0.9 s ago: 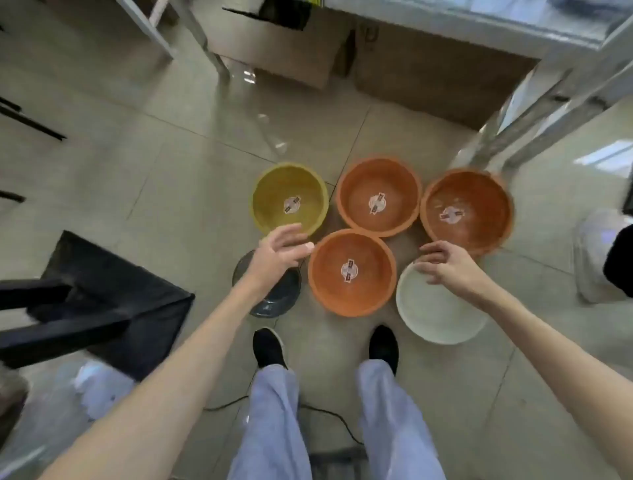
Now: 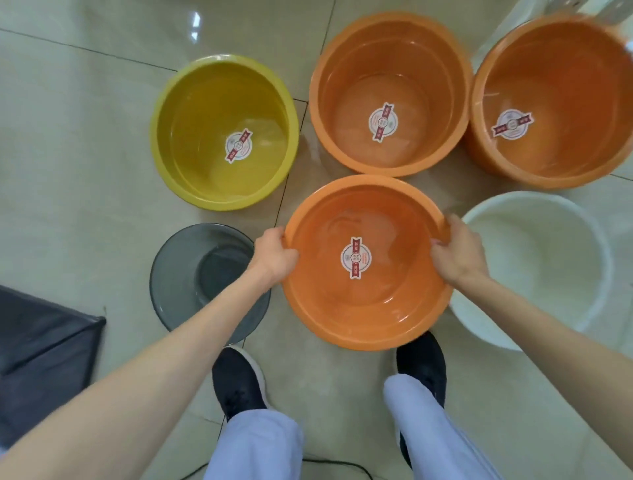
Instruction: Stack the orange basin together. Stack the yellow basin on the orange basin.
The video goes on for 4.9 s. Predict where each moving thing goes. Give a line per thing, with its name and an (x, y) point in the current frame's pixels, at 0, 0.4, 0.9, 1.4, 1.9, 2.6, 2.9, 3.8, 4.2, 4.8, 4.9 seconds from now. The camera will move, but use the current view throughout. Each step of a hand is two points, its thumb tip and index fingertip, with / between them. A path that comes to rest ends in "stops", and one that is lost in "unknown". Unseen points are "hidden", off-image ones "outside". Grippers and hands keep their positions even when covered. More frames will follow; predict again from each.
orange plastic basin: (366, 262) (414, 58) (379, 107) (343, 181) (336, 184) hidden hidden hidden hidden hidden hidden
orange plastic basin: (556, 101) (556, 101) (556, 101) (546, 114) (526, 116) (350, 177) (358, 180) (336, 175) (336, 175) hidden hidden
yellow plastic basin: (225, 133) (225, 133) (225, 133) (225, 133) (225, 133) (225, 133) (225, 133) (194, 136) (164, 107) (365, 185) (366, 185)
left hand: (290, 254)/(296, 247) (316, 60)/(283, 36) (362, 174)/(347, 148) (338, 246)/(329, 236) (306, 234)/(288, 230) (266, 214)/(294, 212) (273, 207)/(298, 222) (176, 197)/(168, 196) (153, 194)/(140, 184) (318, 238)/(280, 228) (319, 242)/(281, 232)
right hand: (437, 240)/(436, 230) (525, 66)/(532, 48) (437, 149)/(471, 145) (491, 180)/(491, 168) (488, 181)/(478, 169) (411, 269)/(390, 261) (357, 269)/(368, 246) (231, 181)/(269, 149) (240, 154)/(274, 120) (416, 236)/(451, 211) (414, 236)/(457, 219)

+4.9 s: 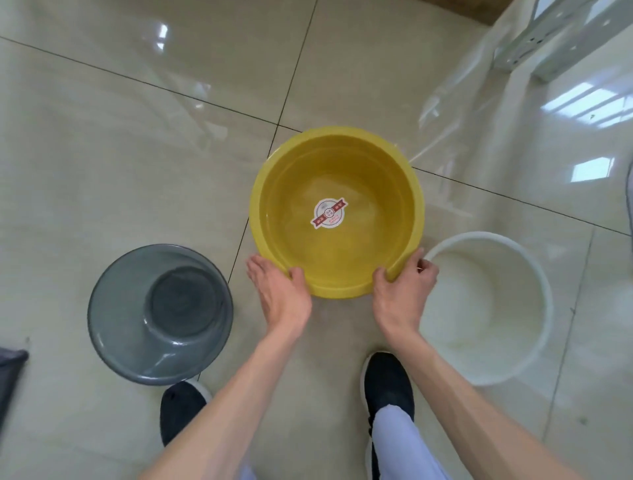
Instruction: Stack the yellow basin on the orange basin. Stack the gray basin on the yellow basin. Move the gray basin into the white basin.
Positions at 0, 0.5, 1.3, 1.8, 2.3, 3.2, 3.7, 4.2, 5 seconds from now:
gray translucent basin: (160, 314) (160, 314) (149, 295) (345, 219) (336, 223) (324, 214) (282, 168) (67, 118) (316, 195)
white plastic basin: (479, 308) (479, 308) (479, 308) (479, 308) (479, 308) (468, 304) (525, 228) (328, 180) (308, 220)
left hand: (287, 268)/(246, 257) (200, 271)/(176, 259) (78, 330)/(83, 313) (261, 224)/(252, 199) (276, 240)/(240, 224) (308, 262)/(309, 286) (239, 241)/(246, 258) (70, 245)/(84, 259) (263, 237)/(268, 252)
right hand: (382, 265)/(423, 248) (352, 285)/(375, 274) (228, 292)/(226, 261) (420, 244)/(430, 220) (413, 235)/(429, 206) (499, 365)/(508, 362) (553, 312)/(558, 295) (402, 217)/(407, 210) (422, 193)/(405, 219)

